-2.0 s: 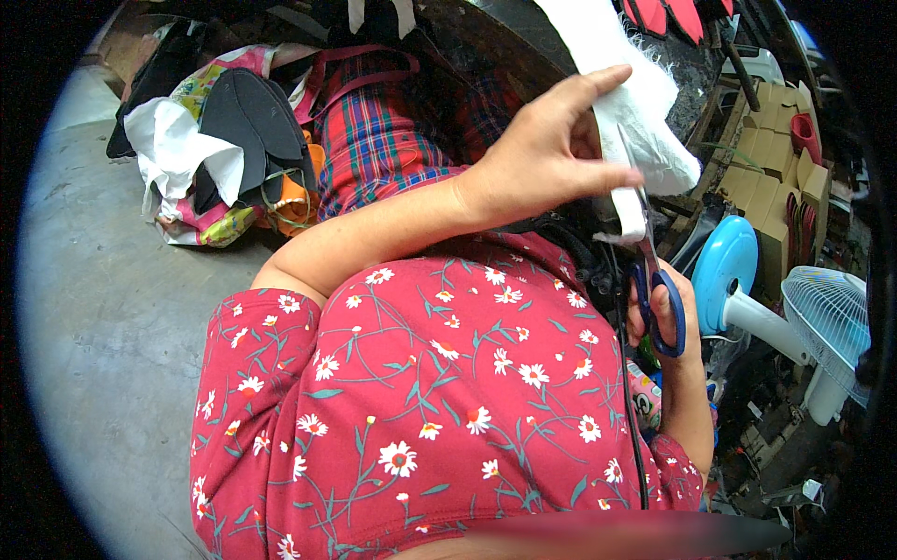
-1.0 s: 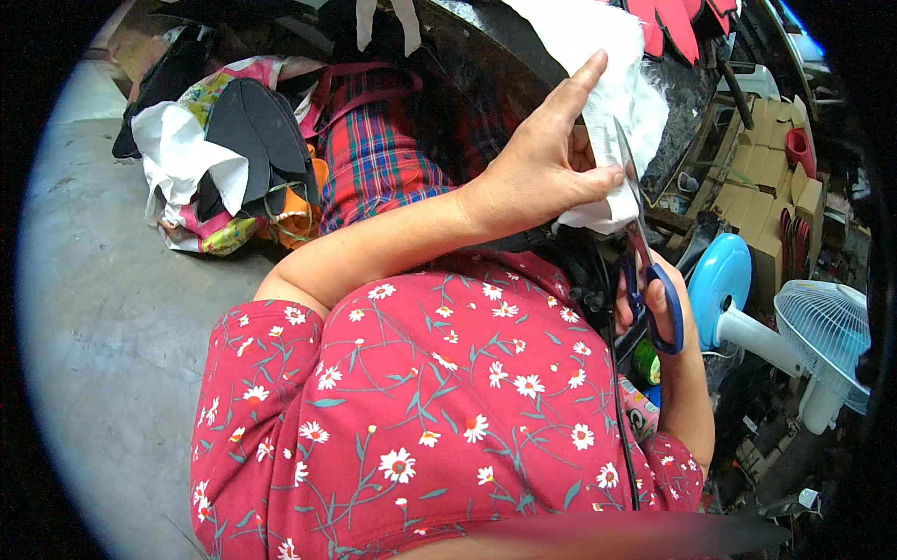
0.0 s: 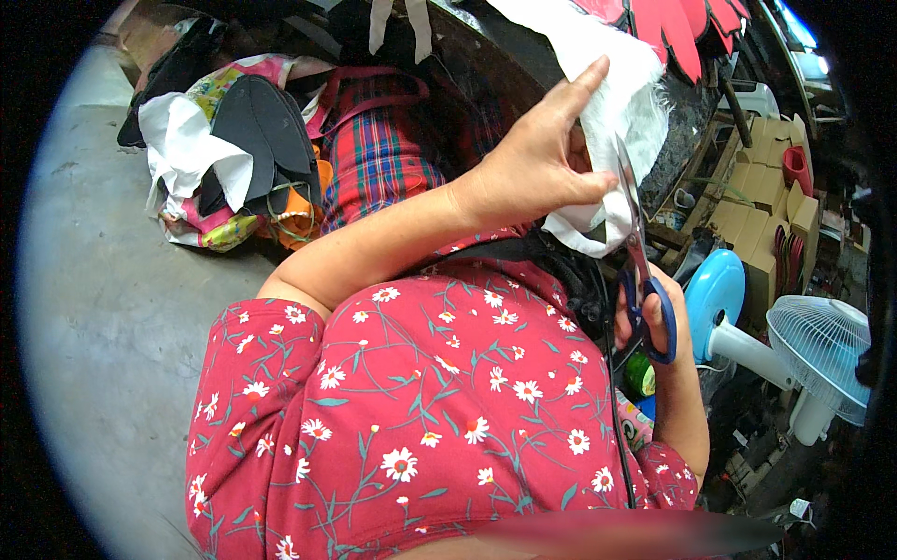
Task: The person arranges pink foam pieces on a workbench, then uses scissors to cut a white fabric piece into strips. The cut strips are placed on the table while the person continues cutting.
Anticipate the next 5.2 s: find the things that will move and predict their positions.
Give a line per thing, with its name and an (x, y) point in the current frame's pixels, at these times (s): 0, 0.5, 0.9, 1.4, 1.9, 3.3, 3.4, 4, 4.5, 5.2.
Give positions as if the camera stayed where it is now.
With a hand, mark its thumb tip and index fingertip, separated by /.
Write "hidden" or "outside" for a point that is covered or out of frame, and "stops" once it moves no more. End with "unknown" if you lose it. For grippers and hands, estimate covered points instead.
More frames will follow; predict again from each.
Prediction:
blue-handled scissors: (636, 248) (633, 230) (624, 177) (632, 111) (620, 30) outside outside (622, 5) (611, 1) outside
frayed white fabric piece: (621, 112) (619, 106) (615, 71) (614, 42) (588, 19) outside outside outside outside outside
left hand: (613, 190)/(603, 72) (599, 137)/(595, 41) (601, 121)/(583, 5) (611, 52)/outside outside unknown
right hand: (651, 298)/(620, 293) (646, 276)/(617, 274) (639, 227)/(606, 229) (658, 161)/(604, 159) (642, 53)/(598, 78) (645, 16)/(611, 27) (645, 18)/(611, 28) (641, 29)/(609, 40) (624, 20)/(603, 35) outside/(601, 9)

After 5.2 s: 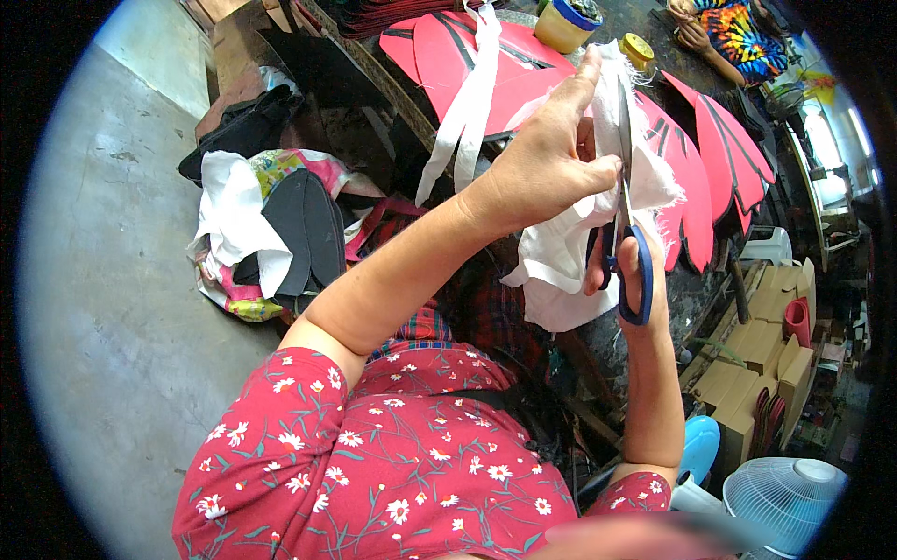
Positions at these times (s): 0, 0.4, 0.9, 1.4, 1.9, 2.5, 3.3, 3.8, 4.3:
blue-handled scissors: (622, 207) (620, 200) (627, 177) (626, 173) (665, 189) (656, 194) (637, 351) (606, 435) (594, 430)
frayed white fabric piece: (596, 203) (589, 209) (592, 212) (589, 215) (577, 257) (572, 244) (572, 244) (590, 288) (605, 301)
white fabric strip: hidden hidden hidden hidden (547, 72) (456, 99) (465, 227) stops
left hand: (619, 166)/(590, 55) (614, 177)/(585, 64) (601, 186)/(579, 50) (580, 183)/(566, 42) unknown
right hand: (625, 239)/(598, 246) (614, 224)/(602, 240) (610, 211)/(609, 231) (631, 196)/(618, 221) (645, 209)/(627, 217) (628, 215)/(622, 214) (623, 388)/(616, 379) (597, 473)/(587, 460) (574, 467)/(576, 463)

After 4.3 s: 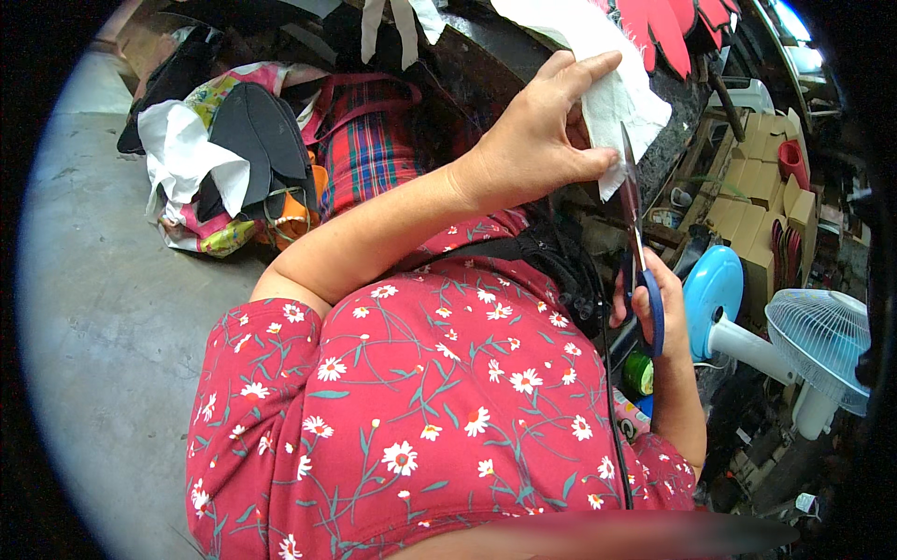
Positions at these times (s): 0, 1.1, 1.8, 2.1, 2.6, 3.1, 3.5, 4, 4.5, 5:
blue-handled scissors: (635, 238) (632, 252) (627, 244) (634, 239) (634, 240) (624, 243) (627, 236) (620, 226) (612, 207) (611, 182)
frayed white fabric piece: (614, 87) (629, 126) (606, 103) (615, 115) (633, 132) (609, 119) (610, 114) (596, 104) (597, 126) (602, 123)
left hand: (608, 153)/(616, 59) (611, 186)/(603, 65) (603, 167)/(595, 79) (608, 185)/(586, 65) (617, 206)/(601, 76) (607, 164)/(592, 64) (608, 187)/(593, 73) (593, 161)/(581, 64) (597, 140)/(563, 41) (593, 138)/(571, 38)
right hand: (623, 283)/(622, 281) (636, 293)/(613, 289) (639, 284)/(615, 294) (662, 282)/(626, 292) (657, 278)/(616, 284) (635, 278)/(614, 285) (641, 272)/(614, 282) (633, 262)/(611, 272) (625, 240)/(606, 256) (626, 213)/(601, 237)

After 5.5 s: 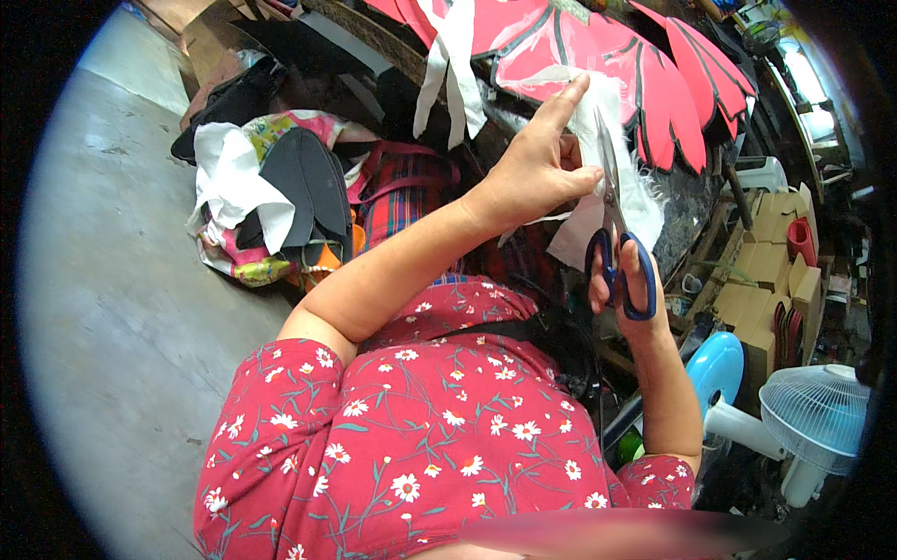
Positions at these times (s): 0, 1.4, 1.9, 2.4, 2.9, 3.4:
blue-handled scissors: (612, 213) (596, 121) (586, 123) (591, 130) (591, 139) (582, 154)
frayed white fabric piece: (610, 182) (577, 112) (567, 115) (568, 136) (571, 154) (567, 161)
left hand: (598, 180)/(584, 85) (573, 80)/outside (568, 70)/outside (579, 99)/(553, 17) (574, 129)/(552, 40) (565, 138)/(544, 45)
right hand: (632, 236)/(599, 260) (603, 142)/(573, 160) (586, 149)/(572, 165) (591, 146)/(578, 163) (590, 162)/(577, 180) (572, 182)/(576, 195)

